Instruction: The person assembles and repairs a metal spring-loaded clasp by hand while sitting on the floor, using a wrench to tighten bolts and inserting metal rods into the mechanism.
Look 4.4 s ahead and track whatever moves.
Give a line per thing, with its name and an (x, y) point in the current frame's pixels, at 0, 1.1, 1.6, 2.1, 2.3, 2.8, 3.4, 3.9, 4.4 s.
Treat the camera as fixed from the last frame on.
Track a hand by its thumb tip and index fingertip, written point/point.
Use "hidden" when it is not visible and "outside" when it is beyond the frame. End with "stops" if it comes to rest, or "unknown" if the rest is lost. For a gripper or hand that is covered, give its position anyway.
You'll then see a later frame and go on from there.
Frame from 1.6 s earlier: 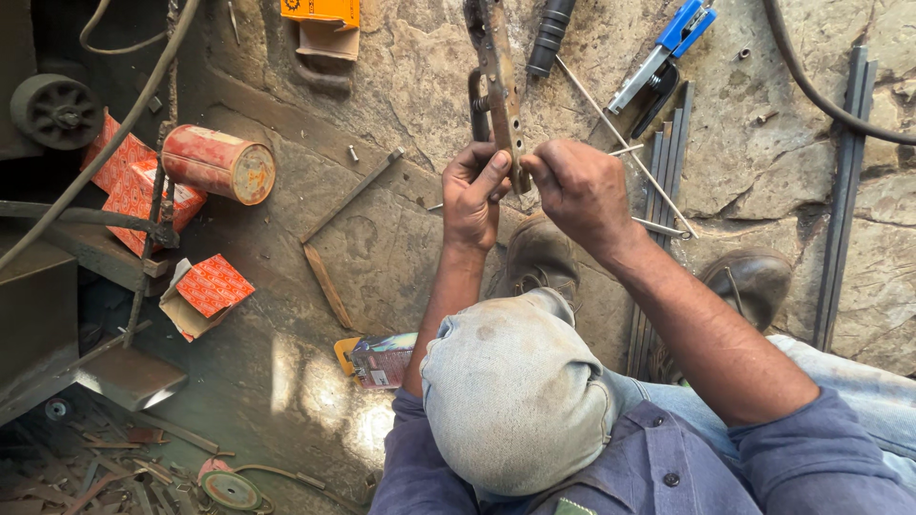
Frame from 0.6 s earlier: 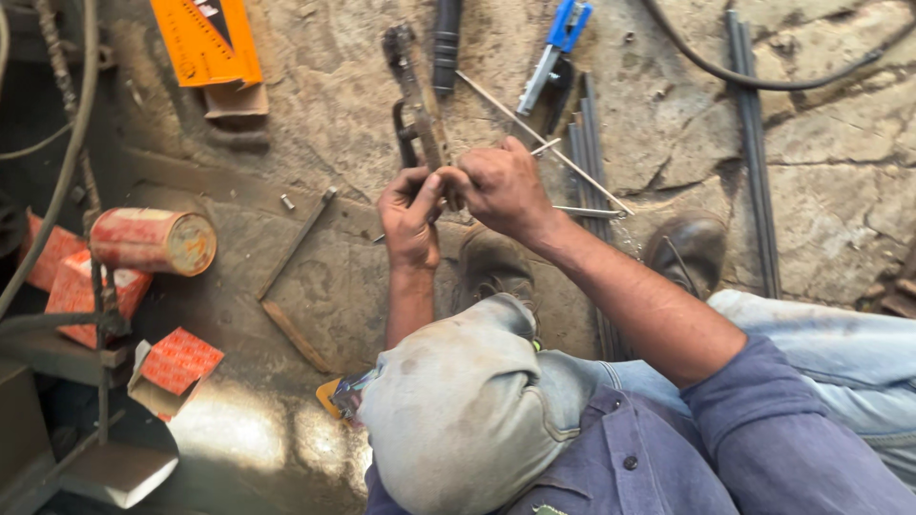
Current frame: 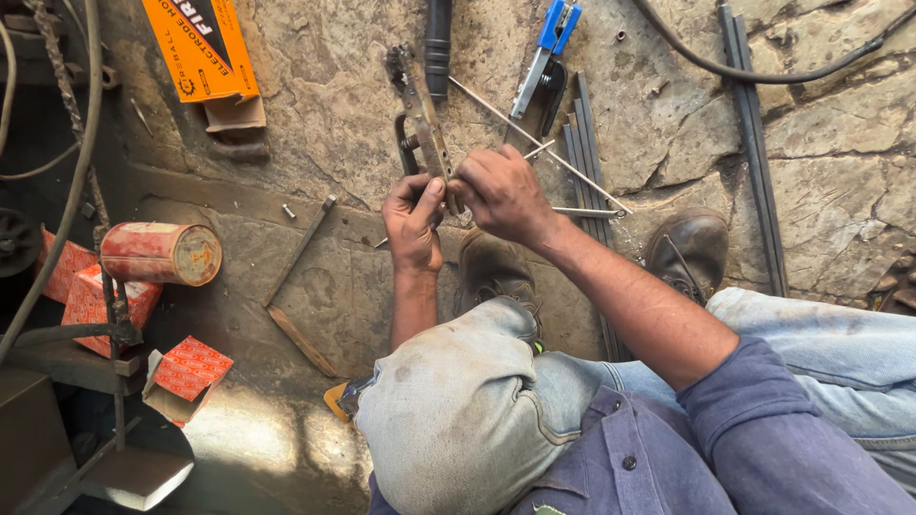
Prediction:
worn brass spring-loaded clamp (electrode holder): (424, 126) (406, 166) (419, 159) (421, 161) (426, 152) (423, 157) (417, 156) (430, 139) (490, 118)
left hand: (436, 183)/(437, 182) (419, 196)/(418, 197) (425, 209)/(424, 209) (440, 207)/(436, 205) (443, 205)/(439, 204) (425, 213)/(421, 206) (428, 228)/(422, 213) (456, 218)/(442, 198) (473, 207)/(461, 194)
right hand: (448, 182)/(467, 183) (514, 144)/(510, 140) (442, 188)/(439, 181) (448, 169)/(458, 182) (457, 173)/(453, 166) (460, 181)/(454, 176) (441, 202)/(439, 195) (461, 179)/(456, 176) (491, 152)/(479, 163)

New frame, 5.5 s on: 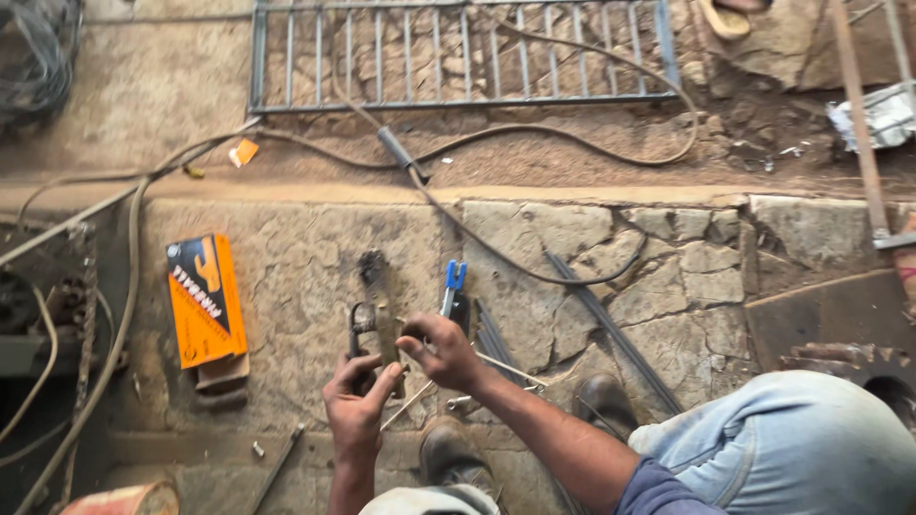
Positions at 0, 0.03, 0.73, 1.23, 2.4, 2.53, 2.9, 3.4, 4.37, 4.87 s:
worn brass spring-loaded clamp (electrode holder): (378, 318) (379, 319) (376, 306) (391, 312) (398, 317) (398, 314) (400, 317) (389, 315) (281, 443) (299, 445)
black welding cable: (530, 272) (530, 272) (530, 272) (530, 272) (530, 272) (530, 272) (530, 272) (530, 272) (547, 281) (510, 251)
left hand: (398, 369)/(390, 359) (397, 369)/(390, 358) (393, 357)/(382, 348) (409, 353)/(401, 344) (413, 357)/(405, 349) (411, 356)/(406, 350) (401, 353)/(407, 352) (398, 369)/(376, 354) (281, 426)/(273, 429) (288, 435)/(297, 431)
right hand: (402, 342)/(409, 341) (401, 340)/(409, 340) (407, 332)/(405, 324) (415, 324)/(420, 329) (414, 326)/(419, 341) (416, 323)/(417, 345) (419, 324)/(420, 348) (394, 336)/(385, 339) (520, 253)/(515, 257) unknown

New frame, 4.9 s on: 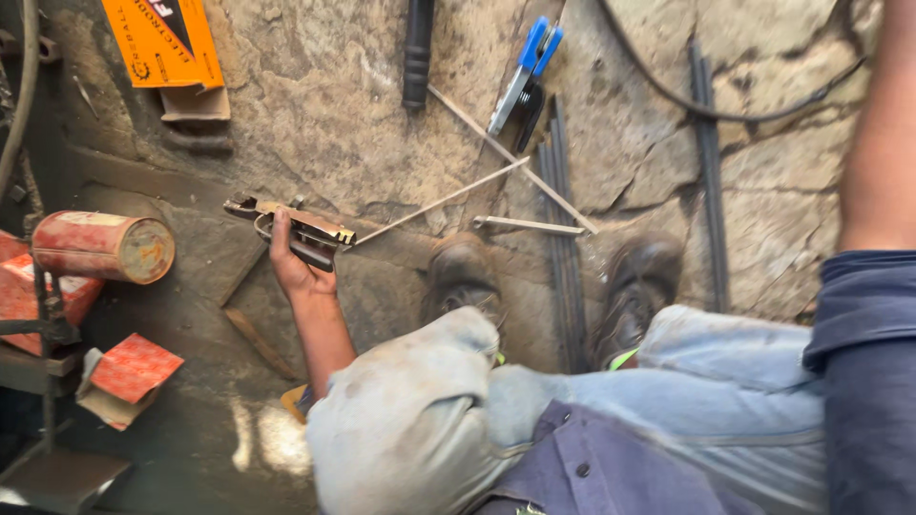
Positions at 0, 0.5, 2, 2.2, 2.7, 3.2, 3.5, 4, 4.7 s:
worn brass spring-loaded clamp (electrode holder): (293, 229) (312, 303) (631, 100) (663, 84) (560, 54) (626, 108) (684, 128) (673, 105) (716, 113)
worn dark tubular handle sleeve: hidden hidden (810, 419) (890, 418) (898, 284) (652, 310) (680, 264) (670, 264) (702, 211)
black welding cable: (643, 36) outside outside stops
left hand: (279, 218)/(290, 212) (325, 310)/(309, 280) (667, 22)/(656, 52) (684, 13)/(688, 46) (556, 48)/(583, 25) (620, 70)/(643, 73) (702, 106)/(702, 100) (679, 111)/(684, 65) (739, 167)/(699, 71)

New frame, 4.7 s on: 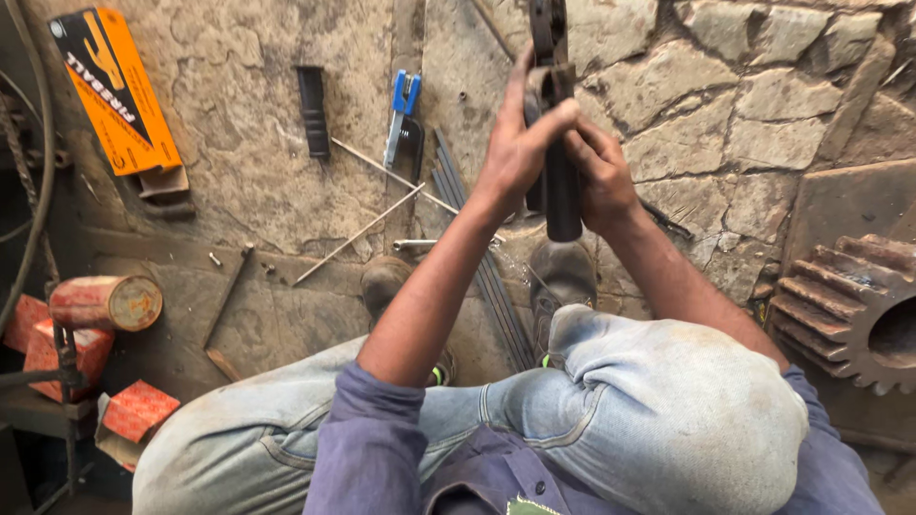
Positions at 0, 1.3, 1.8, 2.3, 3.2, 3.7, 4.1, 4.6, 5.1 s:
worn brass spring-loaded clamp (electrode holder): (547, 72) hidden (185, 368) (212, 316) (208, 263) (230, 256) (305, 232) (371, 219) (387, 210)
worn dark tubular handle sleeve: (560, 157) (580, 187) (557, 167) stops
left hand: (568, 110)/(527, 42) (214, 246)/(197, 220) (169, 358)/(161, 348) (195, 307)/(212, 302) (204, 263)/(195, 239) (214, 250)/(195, 234) (297, 227)/(287, 220) (368, 223)/(362, 202) (380, 208)/(382, 198)
right hand: (569, 138)/(550, 115) (577, 190)/(594, 164) (384, 169)/(370, 155) unknown

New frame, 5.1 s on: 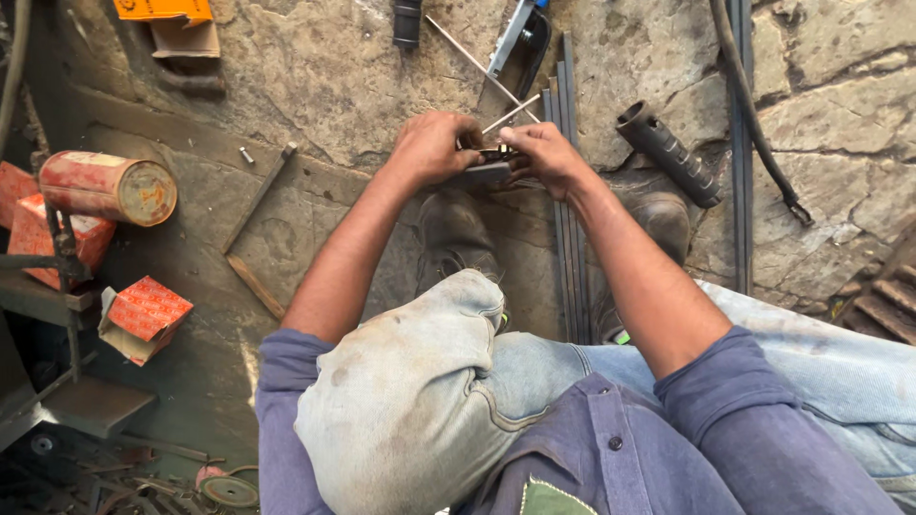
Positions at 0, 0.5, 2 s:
worn brass spring-loaded clamp (electrode holder): (475, 160) (471, 175) (424, 118)
left hand: (474, 159)/(477, 145) (499, 140)/(503, 117) (451, 145)/(447, 136)
right hand: (502, 136)/(494, 147) (501, 152)/(497, 159) (475, 118)/(469, 125)

